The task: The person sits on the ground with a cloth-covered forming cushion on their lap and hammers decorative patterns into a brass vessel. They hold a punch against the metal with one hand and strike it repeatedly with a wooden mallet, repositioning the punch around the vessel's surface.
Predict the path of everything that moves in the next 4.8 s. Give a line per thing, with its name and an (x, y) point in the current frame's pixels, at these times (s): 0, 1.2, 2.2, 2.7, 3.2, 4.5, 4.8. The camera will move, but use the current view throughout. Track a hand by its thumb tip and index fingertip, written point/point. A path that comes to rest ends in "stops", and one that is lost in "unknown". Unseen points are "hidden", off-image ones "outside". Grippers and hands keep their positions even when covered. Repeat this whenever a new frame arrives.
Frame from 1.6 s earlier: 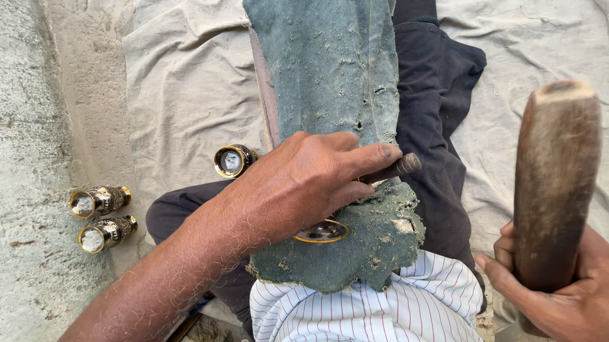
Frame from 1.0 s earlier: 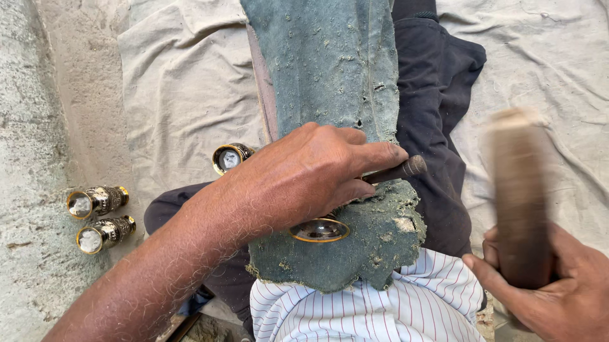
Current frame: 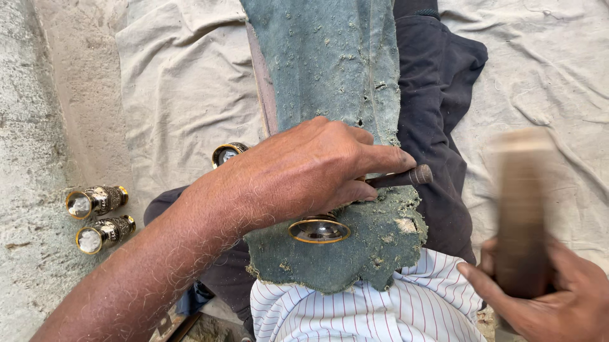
wooden mallet: (522, 219) (529, 154) (575, 170) (494, 187) (550, 173) (516, 112) (493, 130)
dark metal punch: (400, 179) (381, 162) (385, 165) (387, 167) (389, 170) (361, 148) (365, 150)
left hand: (364, 205)/(406, 166) (366, 186)/(381, 148) (372, 188)/(388, 148) (376, 193)/(401, 148) (369, 198)/(399, 152) (356, 175)/(361, 128) (358, 176)/(367, 128)
right hand: (467, 270)/(494, 245) (504, 210)/(515, 185) (499, 216)/(510, 196) (501, 226)/(509, 199) (496, 216)/(509, 201) (510, 185)/(519, 155) (523, 190)/(531, 159)

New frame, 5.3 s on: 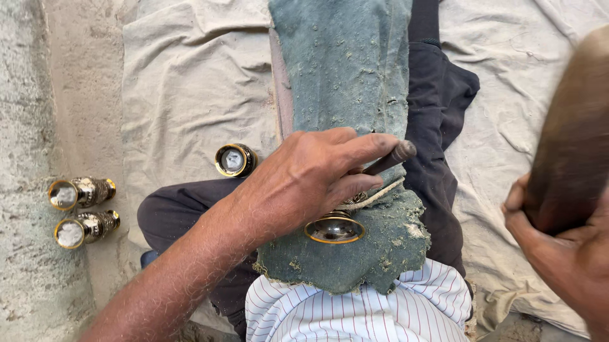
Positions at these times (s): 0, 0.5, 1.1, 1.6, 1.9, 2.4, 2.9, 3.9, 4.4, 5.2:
wooden mallet: (576, 143) (493, 183) (522, 180) (550, 171) (576, 259) (549, 260) outside (373, 74) (479, 6) (513, 83)
dark metal punch: (388, 161) (388, 168) (394, 167) (396, 168) (375, 162) (288, 145) (339, 134) (330, 144) (329, 135) (331, 141)
left hand: (376, 189)/(396, 144) (379, 188)/(402, 146) (377, 193)/(404, 150) (368, 194)/(394, 154) (399, 180)/(424, 137) (302, 172)/(301, 144) (346, 168)/(343, 119) (349, 155)/(335, 110) (340, 165)/(327, 118) (339, 171)/(330, 120)
right hand: (527, 201)/(528, 186) (507, 221)/(512, 189) (518, 230)/(520, 207) (510, 223)/(523, 210) (500, 237)/(531, 220) (443, 263)/(457, 252) (511, 214)/(543, 180) (526, 95)/(478, 58) (556, 94)/(522, 37) (598, 94)/(588, 67)

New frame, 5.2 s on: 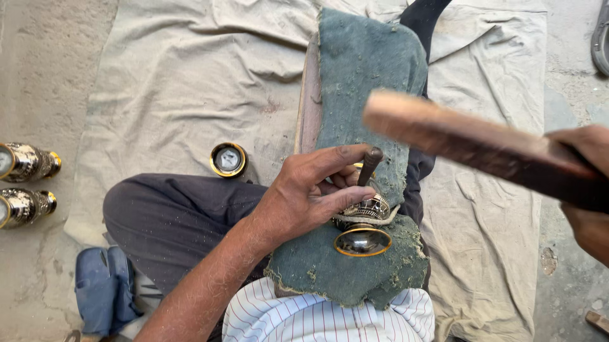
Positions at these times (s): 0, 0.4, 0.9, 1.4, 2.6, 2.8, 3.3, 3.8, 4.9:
wooden mallet: (495, 152) (497, 167) (527, 131) (473, 127) (486, 134) (489, 143) (506, 118) (527, 106) (514, 164)
dark metal punch: (368, 169) (369, 171) (365, 169) (345, 168) (351, 164) (353, 167) (356, 168) (361, 169) (397, 161)
left hand: (370, 198)/(372, 150) (368, 200)/(375, 151) (365, 198)/(371, 151) (355, 189)/(345, 157) (357, 193)/(355, 150) (360, 196)/(358, 149) (360, 199)/(362, 155) (360, 199)/(366, 153) (392, 190)/(398, 148)
right hand: (553, 175)/(550, 153) (553, 182)/(550, 152) (557, 185)/(562, 164) (547, 153)/(531, 116) (563, 160)/(544, 120) (558, 156)/(544, 117) (560, 157)/(561, 132) (563, 169)/(561, 143) (541, 213)/(552, 182)

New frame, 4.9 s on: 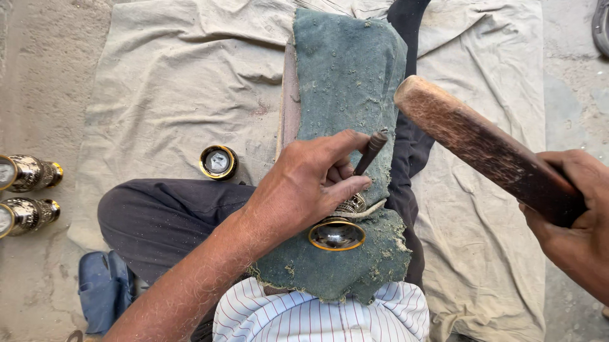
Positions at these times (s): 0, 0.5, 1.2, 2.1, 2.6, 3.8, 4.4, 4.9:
wooden mallet: (495, 155) (476, 173) (512, 169) (560, 175) (546, 185) (527, 200) (472, 127) (489, 110)
dark metal punch: (369, 156) (372, 165) (380, 167) (387, 172) (390, 176) (387, 171) (348, 158) (350, 162)
left hand: (366, 185)/(369, 143) (365, 193)/(378, 147) (369, 195)/(386, 151) (370, 198)/(395, 158) (375, 200)/(400, 159) (376, 198)/(405, 157) (351, 190)/(351, 140) (348, 194)/(354, 146)
right hand: (525, 202)/(532, 171) (520, 208)/(523, 172) (500, 218)/(515, 193) (503, 237)/(515, 215) (512, 240)/(519, 219) (504, 233)/(515, 226) (520, 176)/(518, 145) (516, 178)/(513, 148)

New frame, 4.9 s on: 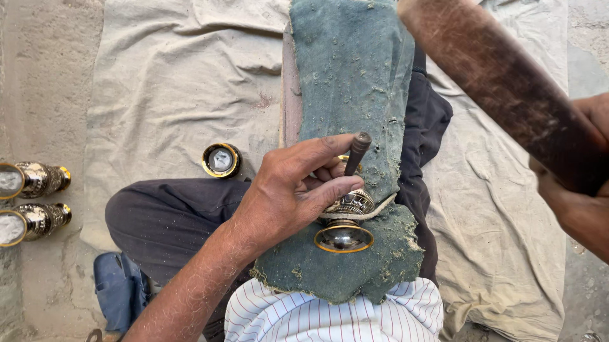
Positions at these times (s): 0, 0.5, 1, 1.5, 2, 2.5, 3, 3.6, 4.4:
wooden mallet: (509, 90) (484, 157) (494, 149) (538, 129) (581, 225) (497, 202) (465, 230) (447, 220) (525, 196)
dark metal punch: (356, 157) (357, 163) (364, 162) (369, 161) (373, 161) (414, 173) (408, 188) (408, 189) (401, 178)
left hand: (355, 191)/(360, 139) (358, 190)/(364, 141) (358, 195)/(371, 144) (359, 194)/(375, 148) (360, 193)/(376, 147) (395, 200)/(419, 158) (388, 209)/(422, 175) (387, 210)/(415, 171) (380, 203)/(408, 164)
right hand: (539, 164)/(537, 132) (535, 167)/(534, 141) (561, 208)/(553, 187) (538, 185)/(543, 156) (571, 188)/(578, 188) (449, 227)/(465, 203) (420, 261)/(437, 243) (444, 264)/(450, 248) (468, 238)/(481, 224)

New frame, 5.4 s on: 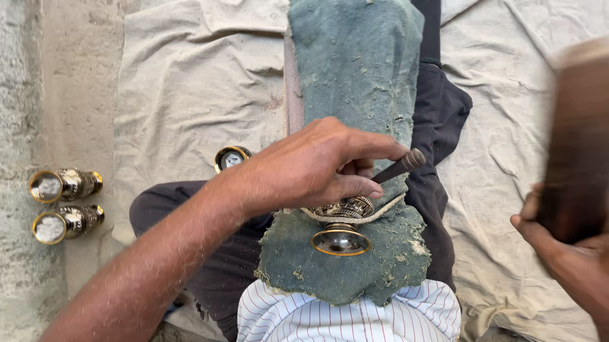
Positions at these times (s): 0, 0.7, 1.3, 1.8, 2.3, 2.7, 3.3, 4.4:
wooden mallet: (579, 152) (533, 136) (574, 104) outside outside hidden hidden (436, 189)
dark metal punch: (398, 167) (387, 159) (379, 154) (368, 156) (354, 151) (348, 158) (341, 156) (318, 223)
black and gold brass vase: (343, 210) (343, 210) (343, 210) (343, 210) (343, 210) (343, 210) (343, 210) (348, 186)
left hand: (383, 199)/(412, 154) (373, 194)/(389, 145) (368, 192)/(380, 143) (362, 193)/(384, 146) (359, 189)/(359, 139) (349, 194)/(364, 149) (349, 187)/(346, 146) (337, 209)/(330, 205)
right hand: (521, 223)/(531, 198) (551, 192)/(562, 169) (596, 167)/(608, 148) (607, 167)/outside outside outside outside (409, 215)/(410, 191)

